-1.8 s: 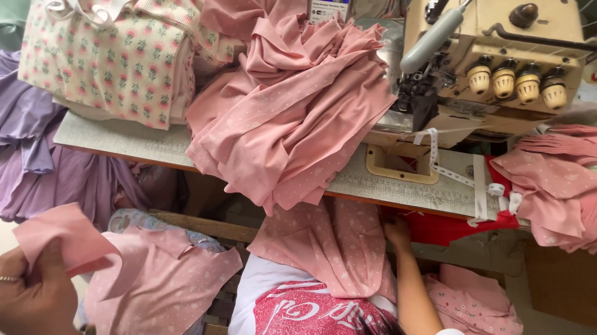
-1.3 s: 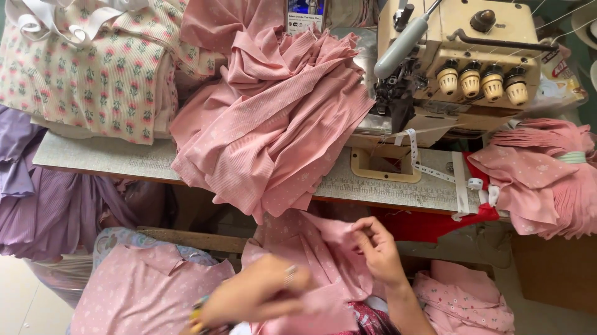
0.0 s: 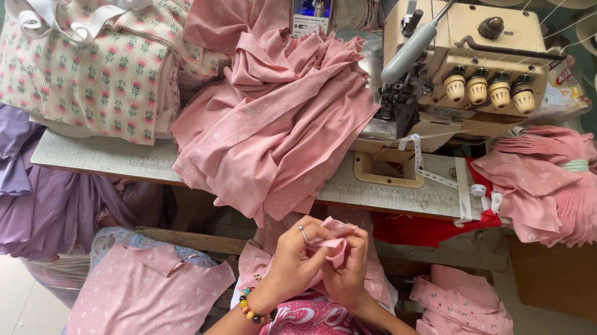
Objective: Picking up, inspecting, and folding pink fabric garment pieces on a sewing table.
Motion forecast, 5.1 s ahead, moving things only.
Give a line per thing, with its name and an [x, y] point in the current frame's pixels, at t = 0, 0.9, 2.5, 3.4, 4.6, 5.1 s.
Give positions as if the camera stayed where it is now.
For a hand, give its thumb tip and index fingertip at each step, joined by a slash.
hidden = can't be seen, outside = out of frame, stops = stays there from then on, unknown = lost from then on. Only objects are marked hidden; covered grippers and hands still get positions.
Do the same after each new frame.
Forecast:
pink printed fabric panel: [330, 251] [313, 263] [187, 167] [278, 131] [266, 131] [274, 140]
pink printed fabric panel: [350, 261] [322, 257] [280, 207] [279, 183] [322, 179] [312, 191]
heap of sewn pink garment pieces: [271, 121] [271, 121] [271, 121] [271, 121] [282, 62] [283, 63]
left hand: [330, 244]/[331, 242] [307, 247]/[305, 248] [386, 132]/[375, 132] [391, 133]/[391, 117] [354, 93]/[354, 74] [265, 169]/[251, 167]
right hand: [322, 250]/[337, 239] [341, 260]/[345, 265] [380, 170]/[392, 184] [386, 155]/[401, 149] [339, 190]/[362, 162] [348, 224]/[351, 221]

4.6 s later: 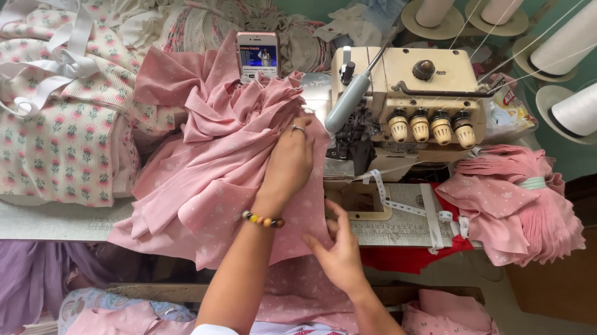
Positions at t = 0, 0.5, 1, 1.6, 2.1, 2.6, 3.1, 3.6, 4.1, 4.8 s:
pink printed fabric panel: [224, 184] [231, 194] [228, 209] [222, 202] [218, 200] [215, 198] [216, 195] [217, 197] [215, 198] [230, 202]
pink printed fabric panel: [289, 223] [284, 234] [312, 216] [281, 261] [274, 256] [275, 250] [275, 248] [275, 248] [279, 229] [254, 241]
left hand: [308, 138]/[307, 119] [222, 227]/[207, 227] [302, 281]/[310, 267] [316, 259]/[314, 253] [307, 243]/[318, 225] [310, 233]/[308, 227] [311, 222]/[312, 214] [311, 214]/[318, 205] [329, 172]/[324, 158] [329, 181]/[333, 171]
right hand: [305, 235]/[327, 203] [320, 267]/[323, 263] [323, 271]/[319, 266] [311, 268]/[327, 240] [305, 257]/[325, 227] [302, 253]/[322, 228] [310, 250]/[328, 238] [311, 247]/[331, 232] [329, 205]/[340, 194] [341, 210]/[352, 198]

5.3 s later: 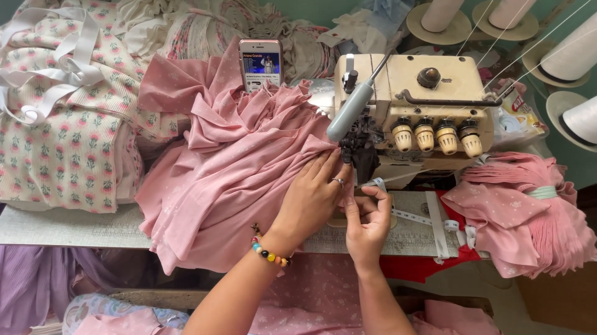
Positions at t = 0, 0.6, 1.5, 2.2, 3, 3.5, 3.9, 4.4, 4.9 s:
pink printed fabric panel: [233, 200] [233, 186] [226, 208] [227, 230] stops
pink printed fabric panel: [243, 242] [286, 241] [290, 240] hidden hidden hidden hidden hidden hidden
pink printed fabric panel: [126, 326] [126, 326] [126, 326] [126, 326] outside outside outside outside outside
pink printed fabric panel: [312, 296] [312, 296] [312, 296] [312, 296] [312, 296] [286, 310] [308, 332] [312, 314] [307, 316]
heap of sewn pink garment pieces: [233, 121] [233, 121] [228, 135] [233, 149] stops
left hand: [346, 184]/[348, 165] [334, 165]/[332, 146] [301, 142]/[302, 126] outside outside outside [292, 328]/[287, 319] [294, 308]/[305, 305] [289, 311]/[287, 311]
right hand: [347, 198]/[362, 189] [351, 181]/[364, 177] [346, 260]/[352, 253] [346, 230]/[355, 233] [351, 246]/[363, 261] [294, 296]/[291, 298] [299, 306]/[295, 307] [309, 315]/[318, 303] [324, 309]/[322, 308]

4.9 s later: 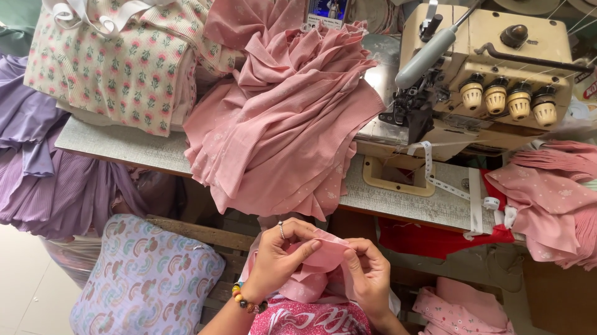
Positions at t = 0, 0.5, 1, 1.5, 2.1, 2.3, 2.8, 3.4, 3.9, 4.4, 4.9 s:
pink printed fabric panel: [317, 261] [316, 260] [320, 258] [272, 263] [278, 139] [285, 148] [285, 141] [272, 131] [281, 139] [283, 155] [294, 163]
pink printed fabric panel: [328, 256] [329, 256] [332, 256] [280, 255] [294, 176] [285, 193] [281, 194] [327, 192] [326, 172] [329, 174] [365, 181]
heap of sewn pink garment pieces: [285, 84] [285, 84] [285, 84] [285, 84] [285, 84] [285, 84] [285, 84] [291, 52] [290, 58] stops
left hand: [318, 242]/[316, 242] [311, 242]/[307, 247] [310, 240]/[293, 238] [235, 231]/[224, 250] [386, 124]/[383, 121] [391, 132]/[394, 128] [392, 134]/[391, 117] [381, 99]/[371, 77] [320, 160]/[313, 155] [282, 200]/[279, 188] [347, 241]/[341, 240]
right hand: [347, 251]/[345, 251] [349, 262]/[352, 262] [352, 262]/[380, 250] [303, 247]/[321, 246] [391, 163]/[400, 165] [395, 162]/[405, 162] [396, 149]/[411, 146] [398, 137]/[404, 143] [341, 167]/[345, 169] [313, 211]/[325, 219] [364, 223]/[367, 221]

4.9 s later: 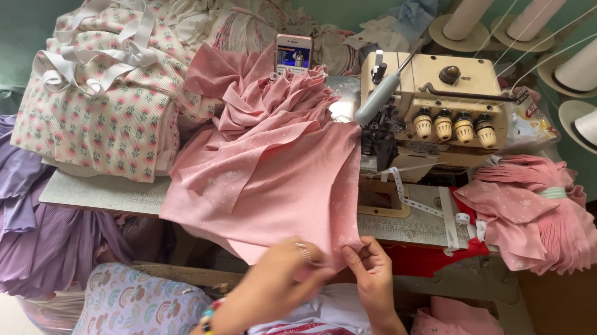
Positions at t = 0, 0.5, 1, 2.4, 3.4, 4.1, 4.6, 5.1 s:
pink printed fabric panel: [271, 200] [266, 186] [272, 187] [267, 181] [263, 182] [266, 175] [253, 176] [260, 185]
pink printed fabric panel: [343, 209] [339, 231] [334, 263] [310, 234] [310, 235] [314, 228] [311, 215] [289, 225]
left hand: [327, 270]/[322, 269] [342, 258]/[349, 222] [353, 253]/[339, 243] [343, 220]/[351, 198] [347, 207]/[335, 206] [358, 193]/[358, 183] [361, 163]/[353, 154] [361, 167]/[362, 160]
right hand: [346, 250]/[349, 248] [354, 243]/[349, 241] [349, 228]/[346, 227] [341, 231]/[350, 228] [352, 238]/[355, 248] [353, 226]/[379, 226] [359, 189]/[369, 189] [366, 194]/[372, 191]

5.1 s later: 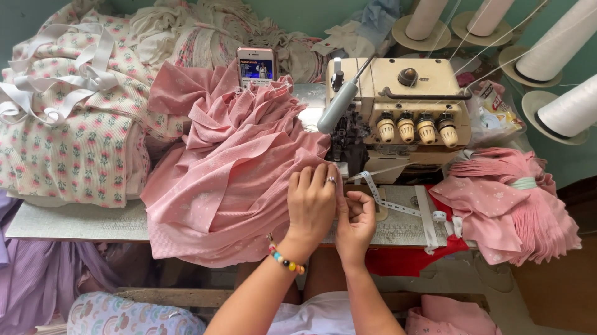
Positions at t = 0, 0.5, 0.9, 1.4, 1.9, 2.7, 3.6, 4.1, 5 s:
pink printed fabric panel: [233, 200] [227, 195] [223, 189] [217, 191] [211, 201] [209, 191] [213, 193] [213, 189] [212, 196]
pink printed fabric panel: [266, 237] [294, 236] [294, 232] [304, 232] [299, 234] [298, 232] [298, 230] [298, 229] [300, 234]
heap of sewn pink garment pieces: [231, 116] [231, 116] [231, 116] [220, 114] [212, 120] [215, 120] [212, 121] [213, 117] [210, 121]
pink fabric bundle tied with green band: [506, 202] [506, 202] [506, 202] [506, 202] [506, 202] [498, 197] [498, 192] [511, 188] [512, 188]
left hand: [333, 172]/[333, 166] [343, 176]/[343, 158] [334, 169]/[329, 149] [313, 136]/[292, 123] [298, 138]/[289, 135] [299, 138]/[285, 128] stops
right hand: [342, 198]/[349, 195] [343, 183]/[350, 180] [341, 173]/[352, 175] [338, 196]/[347, 196] [430, 223]/[436, 222] [484, 208]/[524, 175] [496, 202]/[524, 182] [516, 194]/[530, 185] [474, 212]/[482, 204]

